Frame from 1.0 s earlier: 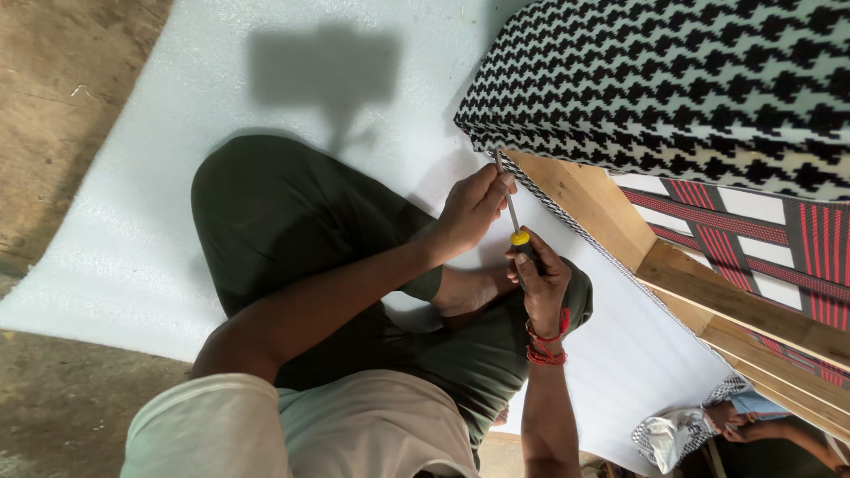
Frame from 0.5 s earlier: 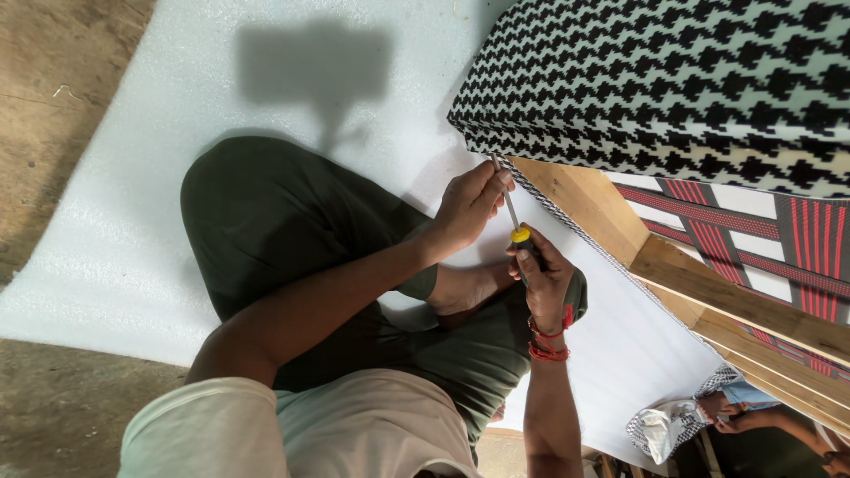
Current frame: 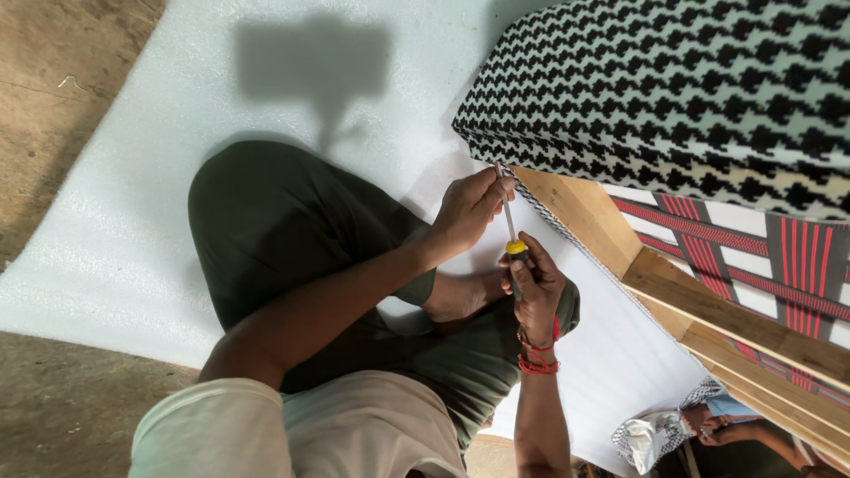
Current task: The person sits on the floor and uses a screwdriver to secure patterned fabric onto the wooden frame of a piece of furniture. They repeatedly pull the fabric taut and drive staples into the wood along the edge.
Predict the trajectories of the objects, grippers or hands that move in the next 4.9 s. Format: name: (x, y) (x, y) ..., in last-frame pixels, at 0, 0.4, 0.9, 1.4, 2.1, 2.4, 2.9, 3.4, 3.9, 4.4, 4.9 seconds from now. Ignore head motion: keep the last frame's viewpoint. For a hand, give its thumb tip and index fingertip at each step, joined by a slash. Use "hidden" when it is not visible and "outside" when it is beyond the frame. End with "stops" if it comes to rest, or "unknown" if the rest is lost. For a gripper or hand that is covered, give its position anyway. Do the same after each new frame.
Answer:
yellow and black screwdriver: (514, 240) (509, 238) (514, 236) (530, 233) (538, 230) (546, 217) (543, 237) (537, 226) (532, 216) (529, 220) (522, 219)
left hand: (511, 180)/(511, 196) (447, 65)/(447, 90) (471, 55)/(469, 55) (483, 129)/(463, 117) (522, 180)/(467, 98) (519, 174)/(466, 100) (525, 187)/(467, 101) (514, 179)/(464, 95) (509, 172)/(464, 93) stops
right hand: (515, 260)/(521, 235) (510, 261)/(517, 235) (515, 254)/(521, 232) (537, 252)/(537, 231) (537, 245)/(544, 225) (542, 229)/(554, 207) (545, 250)/(546, 229) (541, 241)/(540, 221) (535, 232)/(534, 213) (533, 236)/(529, 216) (527, 231)/(522, 212)

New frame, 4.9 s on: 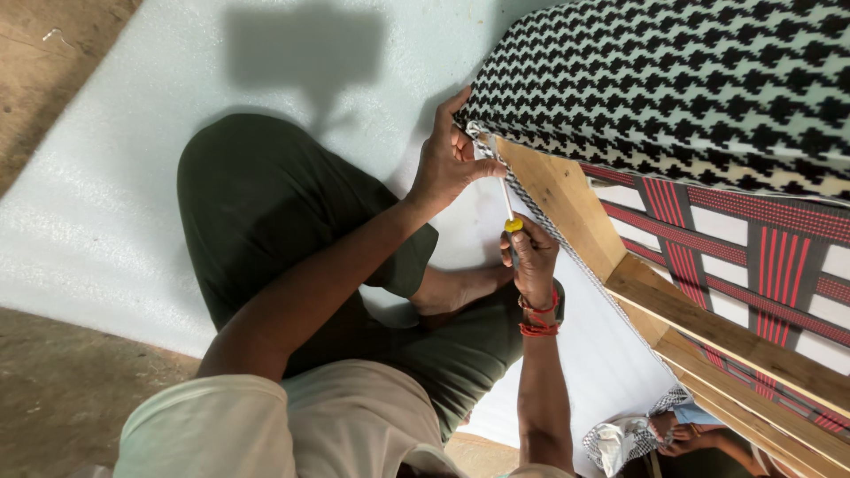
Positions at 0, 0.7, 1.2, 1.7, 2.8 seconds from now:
left hand: (506, 170)/(466, 90) (507, 169)/(468, 89) (503, 168)/(465, 90) (490, 141)/(474, 103) (503, 152)/(487, 148)
right hand: (517, 232)/(514, 212) (520, 230)/(517, 216) (511, 236)/(518, 220) (515, 234)/(516, 217) (495, 244)/(499, 224)

